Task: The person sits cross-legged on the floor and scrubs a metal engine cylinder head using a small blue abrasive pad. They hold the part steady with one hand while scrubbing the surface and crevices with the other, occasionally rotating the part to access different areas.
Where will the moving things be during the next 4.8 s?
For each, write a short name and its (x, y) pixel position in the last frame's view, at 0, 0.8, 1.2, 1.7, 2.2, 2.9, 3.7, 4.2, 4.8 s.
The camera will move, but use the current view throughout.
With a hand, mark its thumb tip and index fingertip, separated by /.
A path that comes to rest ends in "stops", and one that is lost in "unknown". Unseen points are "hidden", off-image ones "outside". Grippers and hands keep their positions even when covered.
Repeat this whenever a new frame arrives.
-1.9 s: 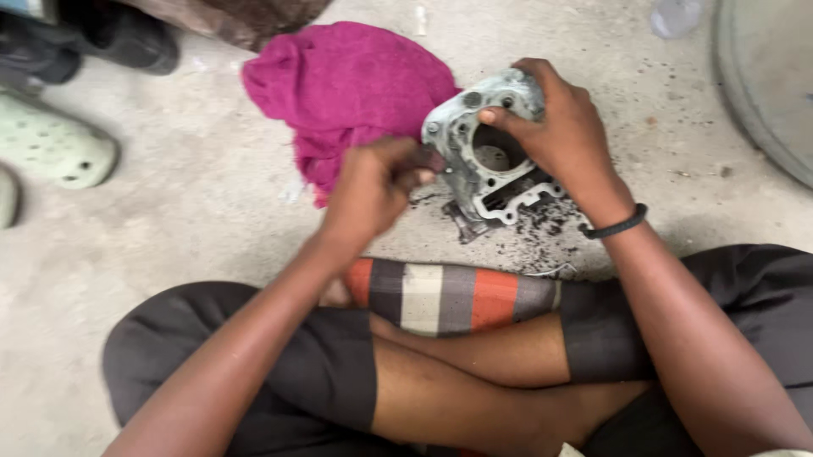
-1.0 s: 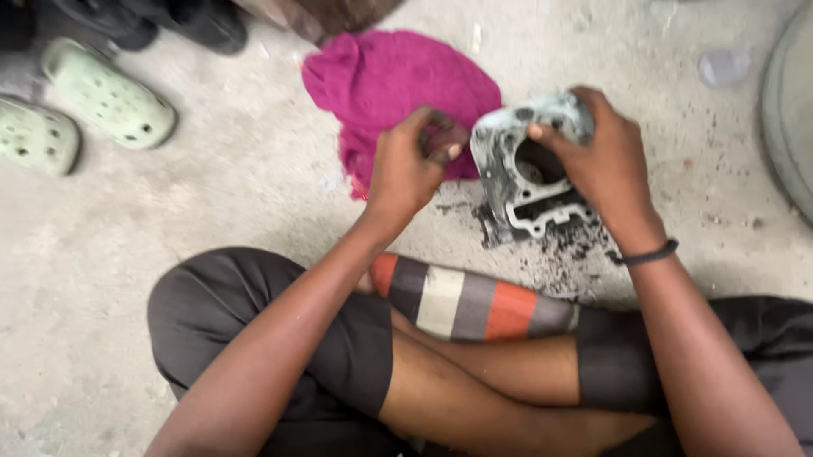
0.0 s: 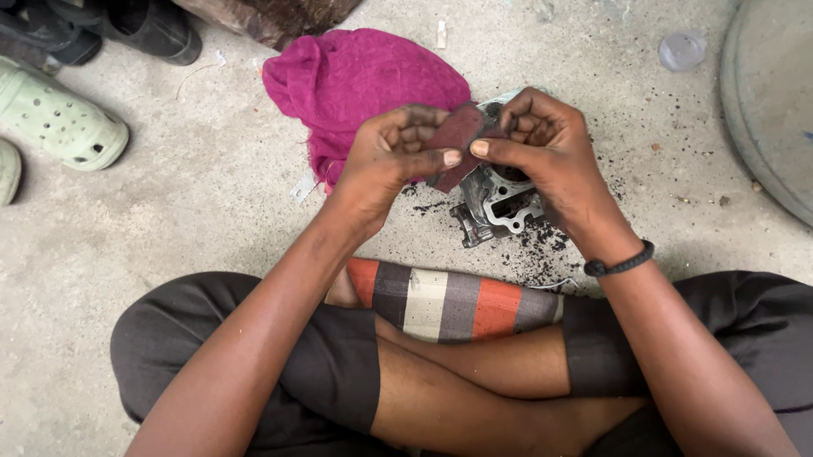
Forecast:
blue-backed maroon sandpaper piece: (457, 145) (458, 140) (462, 152) (477, 139) (474, 156) (467, 161) (466, 165) (469, 160) (488, 150)
left hand: (452, 162)/(451, 125) (442, 152)/(442, 108) (445, 162)/(452, 119) (454, 152)/(445, 100) (454, 124)/(469, 156) (461, 175)/(467, 167) (442, 176)/(444, 167) (457, 176)/(462, 152) (428, 170)/(450, 158)
right hand: (479, 145)/(500, 135) (488, 137)/(490, 126) (482, 153)/(480, 140) (495, 134)/(513, 131) (490, 150)/(502, 136) (485, 155)/(478, 134) (460, 181)/(467, 154) (472, 172)/(476, 149) (481, 156)/(481, 143)

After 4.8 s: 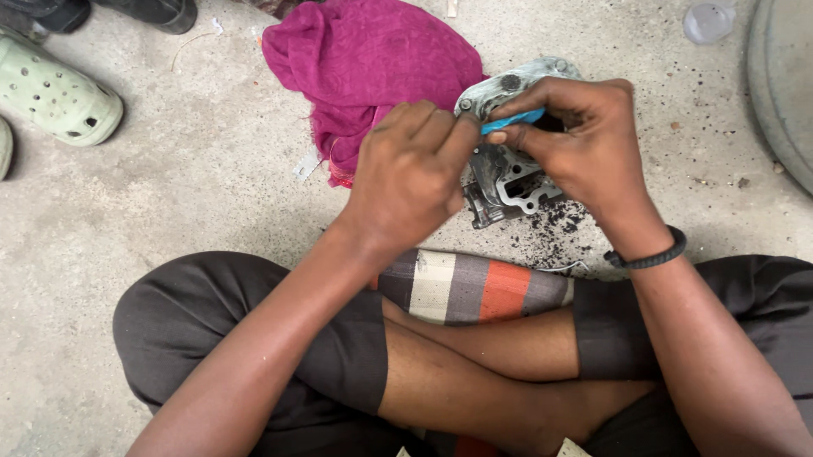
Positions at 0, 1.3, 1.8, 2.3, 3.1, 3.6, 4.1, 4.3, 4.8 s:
metal engine cylinder head: (518, 146) (518, 146) (518, 146) (518, 146) (518, 146) (518, 146) (534, 138) (535, 133) (537, 128)
blue-backed maroon sandpaper piece: (506, 123) (441, 137) (445, 164) (444, 172) (492, 120) (462, 125) (467, 133) (464, 126) (461, 144)
blue sandpaper piece with printed letters: hidden hidden hidden hidden (343, 129) (399, 121) stops
left hand: (440, 144)/(465, 130) (461, 124)/(464, 106) (461, 128)/(461, 120) (461, 122)/(455, 130) (339, 81)/(327, 68) (477, 132)/(473, 107) (443, 151)/(470, 112) (435, 134)/(460, 104) (440, 169)/(464, 131)
right hand: (497, 130)/(498, 115) (466, 144)/(476, 91) (469, 157)/(478, 140) (456, 148)/(472, 148) (508, 104)/(517, 99) (499, 120)/(502, 121) (518, 88)/(536, 58) (515, 93)/(534, 60) (509, 98)/(533, 63)

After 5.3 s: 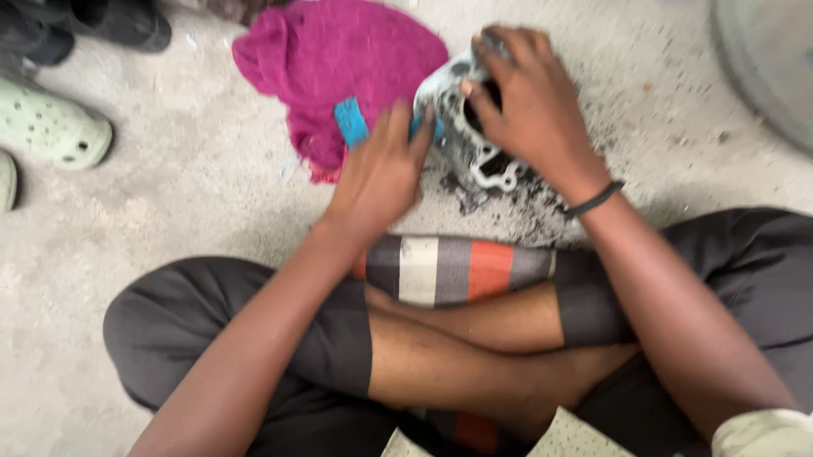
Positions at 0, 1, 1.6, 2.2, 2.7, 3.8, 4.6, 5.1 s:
blue-backed maroon sandpaper piece: (429, 124) (419, 118) (421, 121) (344, 125) (396, 109) (405, 111) (404, 112) (408, 120)
left hand: (399, 163)/(425, 109) (401, 151)/(427, 111) (402, 160)/(427, 111) (351, 134)/(362, 116) (400, 117)/(381, 91) (399, 101)/(394, 104) (404, 104)/(393, 107) (400, 90)/(392, 91)
right hand: (464, 87)/(479, 46) (460, 89)/(476, 44) (459, 94)/(478, 43) (459, 100)/(479, 49) (454, 98)/(478, 49) (454, 97)/(478, 50) (457, 95)/(474, 50) (456, 103)/(473, 51)

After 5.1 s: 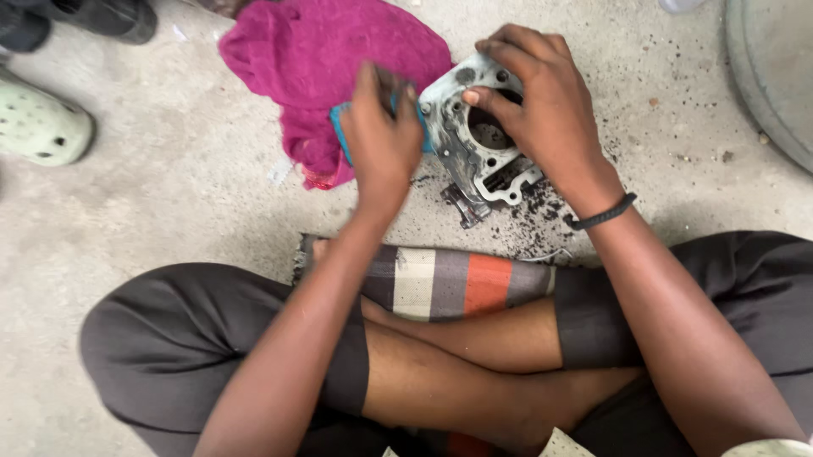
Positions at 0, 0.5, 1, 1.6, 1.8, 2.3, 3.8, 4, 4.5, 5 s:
blue-backed maroon sandpaper piece: (414, 122) (416, 118) (424, 138) (396, 88) (419, 117) hidden hidden hidden hidden hidden
left hand: (407, 91)/(399, 92) (413, 93)/(407, 94) (414, 100)/(409, 102) (400, 92)/(408, 68) (411, 126)/(414, 107) (400, 113)/(411, 114) (426, 133)/(427, 125) (434, 114)/(431, 112) (426, 132)/(424, 128) (431, 134)/(425, 129)

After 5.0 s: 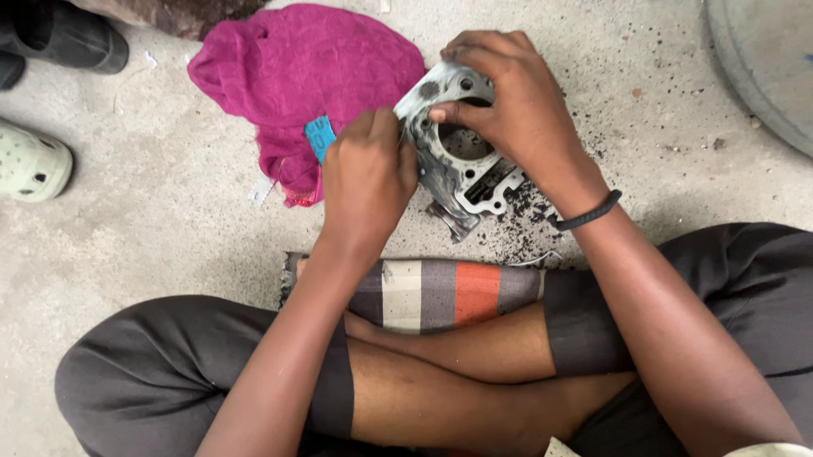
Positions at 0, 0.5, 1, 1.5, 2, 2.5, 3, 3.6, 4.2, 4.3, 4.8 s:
metal engine cylinder head: (457, 145) (451, 136) (456, 138) (454, 135) stops
blue-backed maroon sandpaper piece: hidden (278, 67) (363, 109) (371, 116) (386, 128) (375, 131) (389, 106) (401, 126) (357, 121) (365, 117) (387, 153)
left hand: (400, 144)/(392, 140) (283, 61)/(281, 65) (366, 106)/(352, 95) (379, 109)/(364, 104) (391, 127)/(381, 122) (364, 103)/(344, 97) (398, 130)/(382, 102) (388, 157)/(397, 122) (326, 155)/(358, 114) (347, 146)/(387, 101) (351, 178)/(398, 128)
right hand: (435, 119)/(448, 58) (435, 109)/(457, 52) (474, 76)/(489, 21) (451, 87)/(470, 39) (454, 89)/(476, 39) (451, 85)/(473, 38) (454, 85)/(477, 39) (452, 83)/(476, 35) (449, 87)/(472, 37) (451, 85)/(473, 38) (454, 80)/(475, 32)

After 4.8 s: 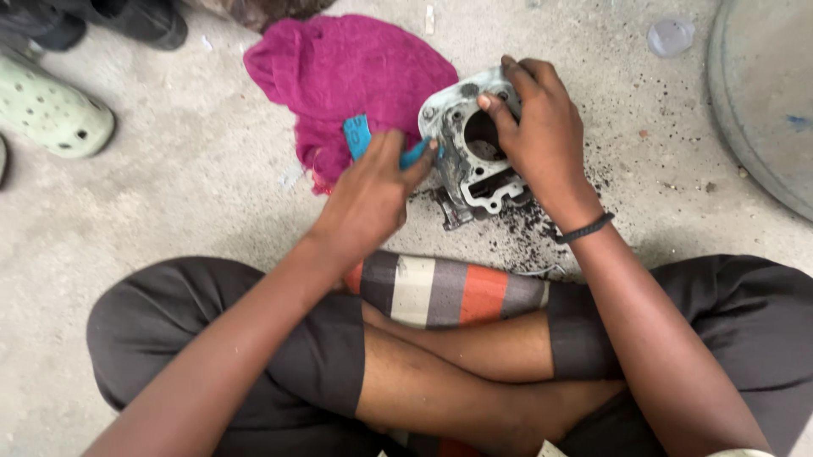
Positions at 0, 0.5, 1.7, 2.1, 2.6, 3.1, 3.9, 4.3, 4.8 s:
blue-backed maroon sandpaper piece: (417, 154) (424, 146) (409, 149) (403, 141) (423, 144) (429, 150) stops
left hand: (380, 172)/(430, 132) (388, 170)/(434, 134) (421, 139)/(400, 143) (412, 124)/(395, 134) (421, 121)/(405, 126) (417, 121)/(403, 135) (405, 114)/(394, 125) (405, 110)/(397, 120) (406, 102)/(396, 107)

